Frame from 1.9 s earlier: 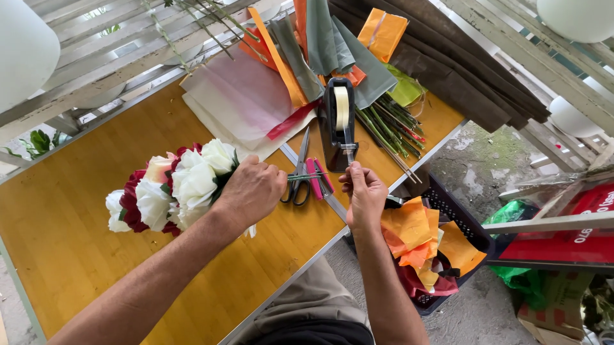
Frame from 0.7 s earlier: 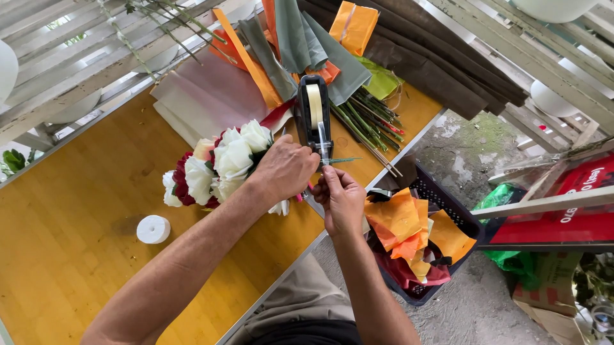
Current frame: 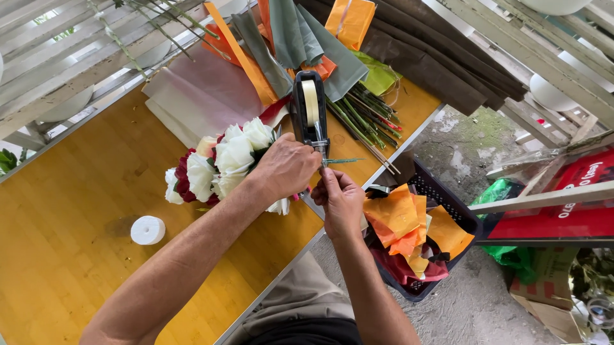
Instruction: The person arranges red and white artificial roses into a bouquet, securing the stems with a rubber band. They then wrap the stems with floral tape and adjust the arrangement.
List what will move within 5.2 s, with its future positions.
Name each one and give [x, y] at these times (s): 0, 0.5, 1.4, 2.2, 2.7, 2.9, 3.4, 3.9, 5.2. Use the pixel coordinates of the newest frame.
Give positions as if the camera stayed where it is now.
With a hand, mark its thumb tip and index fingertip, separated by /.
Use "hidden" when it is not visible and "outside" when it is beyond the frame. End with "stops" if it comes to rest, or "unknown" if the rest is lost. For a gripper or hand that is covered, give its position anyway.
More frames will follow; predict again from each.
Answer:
bouquet of red and white artificial roses: [227, 166] [227, 167] [227, 170] [228, 181] [222, 181] [220, 180] [189, 192] [92, 218] [61, 266]
left hand: [313, 164]/[309, 170] [313, 166]/[310, 170] [309, 160]/[314, 156] [317, 178]/[316, 179] [312, 179]/[318, 175] [309, 177]/[318, 171] [295, 183]/[290, 181] [224, 212]/[214, 213] [181, 258]/[197, 261]
right hand: [325, 170]/[319, 174] [322, 162]/[318, 159] [328, 167]/[344, 144] [320, 150]/[329, 131] [317, 158]/[313, 150] [315, 160]/[313, 154] [307, 184]/[305, 180] [248, 218]/[245, 228] [247, 228]/[236, 229]

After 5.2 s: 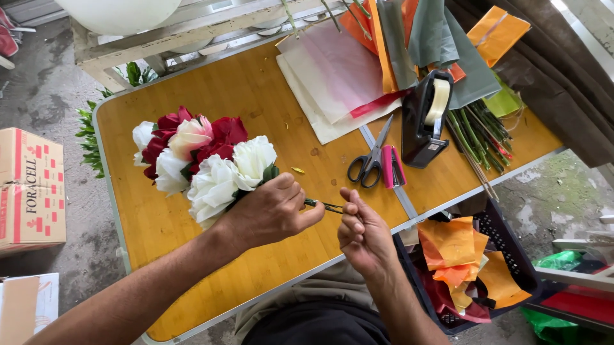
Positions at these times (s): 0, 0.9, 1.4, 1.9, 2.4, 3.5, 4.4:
bouquet of red and white artificial roses: [209, 168] [163, 216] [152, 198] [140, 183] [143, 201] [217, 71] [122, 86]
left hand: [302, 197]/[316, 205] [273, 228]/[286, 218] [263, 187]/[268, 182] [257, 181]/[268, 179] [255, 181]/[255, 191] [240, 196]/[246, 194] [213, 133]/[213, 124]
right hand: [355, 195]/[343, 192] [300, 202]/[298, 194] [294, 194]/[289, 200] [309, 189]/[299, 178] [284, 190]/[281, 187] [266, 180]/[255, 178] [255, 182]/[265, 144]

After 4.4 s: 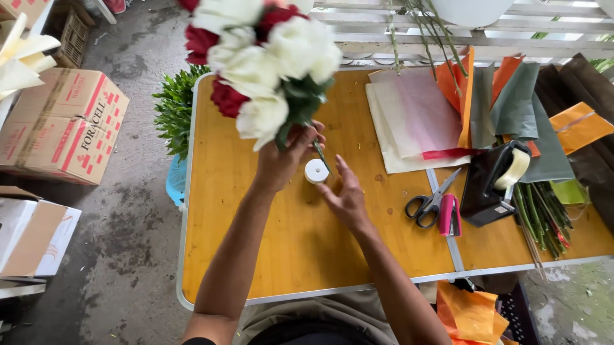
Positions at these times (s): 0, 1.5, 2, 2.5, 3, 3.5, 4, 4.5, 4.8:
bouquet of red and white artificial roses: [264, 67] [252, 93] [261, 90] [267, 90] [269, 94] [271, 89] [273, 87] [254, 101] [262, 97]
white foam disc: [317, 171] [372, 187] [370, 186] [372, 186] [373, 185] [367, 185] [373, 184] [379, 186] [381, 184]
left hand: [318, 129]/[317, 122] [353, 164]/[354, 150] [354, 157]/[353, 148] [357, 154]/[353, 149] [358, 158]/[353, 151] [356, 161]/[353, 150] [358, 154]/[358, 147] [359, 157]/[364, 158] [360, 156]/[365, 156]
right hand: [319, 185]/[339, 155] [350, 191]/[395, 182] [347, 192]/[392, 180] [347, 192]/[394, 178] [350, 191]/[392, 181] [348, 197]/[388, 179] [350, 194]/[393, 179] [353, 192]/[398, 179] [356, 192]/[400, 182]

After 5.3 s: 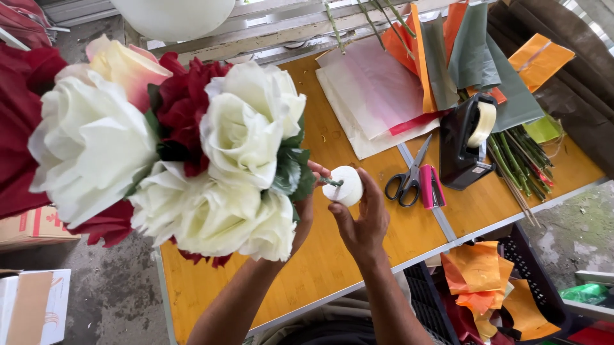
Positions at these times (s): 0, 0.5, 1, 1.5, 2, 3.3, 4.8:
bouquet of red and white artificial roses: [178, 153] [170, 138] [180, 131] [181, 132] [181, 142] [201, 107] [250, 80]
white foam disc: [343, 186] [340, 187] [352, 182] [344, 184] [346, 185] [345, 185] [329, 186]
left hand: [313, 174]/[319, 169] [306, 166]/[311, 163] [326, 175]/[324, 159] [326, 179]/[303, 152] [328, 184]/[319, 160] [329, 177]/[328, 166] [319, 179]/[306, 155]
right hand: [328, 204]/[363, 174] [324, 204]/[359, 177] [332, 197]/[370, 172] [324, 200]/[360, 174] [328, 203]/[364, 176] [326, 207]/[364, 175] [331, 193]/[323, 197]

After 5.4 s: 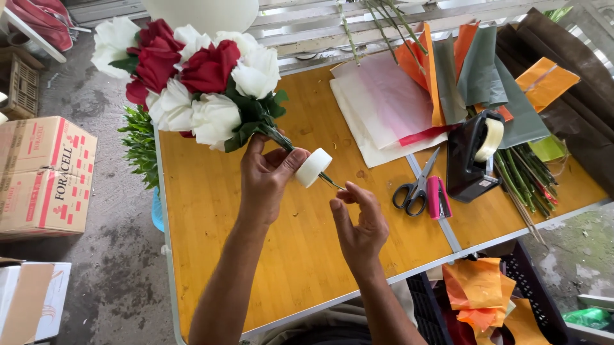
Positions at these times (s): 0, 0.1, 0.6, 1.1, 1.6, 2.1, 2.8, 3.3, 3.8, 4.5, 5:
bouquet of red and white artificial roses: [201, 86] [196, 90] [170, 102] [159, 128] [156, 146] [156, 152] [170, 146] [185, 128] [199, 115] [254, 87] [242, 86]
white foam disc: [314, 168] [315, 166] [316, 162] [316, 158] [321, 158] [324, 160] [329, 165] [332, 169] [335, 177] [346, 205] [342, 201]
left hand: [304, 149]/[287, 133] [304, 149]/[286, 132] [304, 149]/[283, 131] [299, 152]/[279, 138] [304, 157]/[282, 144] [307, 157]/[283, 145] [310, 160]/[290, 148] [310, 160]/[293, 145] [315, 165]/[302, 147] [338, 188]/[332, 164] [332, 184]/[326, 162]
right hand: [334, 200]/[349, 182] [339, 194]/[350, 180] [342, 184]/[355, 176] [313, 182]/[338, 168] [316, 178]/[333, 165] [323, 184]/[332, 169] [339, 185]/[339, 170] [367, 178]/[360, 170] [368, 184]/[364, 176] [369, 196]/[373, 180] [363, 196]/[365, 181]

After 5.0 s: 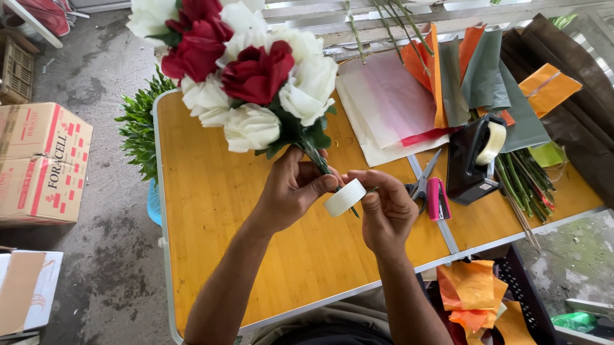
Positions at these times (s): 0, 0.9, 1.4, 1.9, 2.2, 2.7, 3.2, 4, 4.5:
bouquet of red and white artificial roses: [248, 77] [265, 79] [258, 80] [277, 81] [284, 82] [241, 81] [254, 89] [287, 92] [269, 98]
white foam disc: [344, 197] [338, 196] [341, 188] [343, 197] [345, 198] [332, 180] [339, 181] [310, 175] [297, 173]
left hand: [334, 181]/[329, 158] [333, 179]/[328, 156] [333, 174]/[325, 152] [339, 180]/[335, 157] [341, 181]/[339, 157] [326, 166]/[317, 143] [328, 168]/[323, 148] [305, 155]/[301, 141] [303, 160]/[299, 150]
right hand: [366, 193]/[368, 179] [364, 190]/[367, 184] [355, 190]/[368, 175] [355, 199]/[367, 180] [356, 199]/[363, 182] [359, 195]/[354, 189] [344, 186]/[339, 207] [317, 170]/[317, 162] [297, 166]/[304, 174]

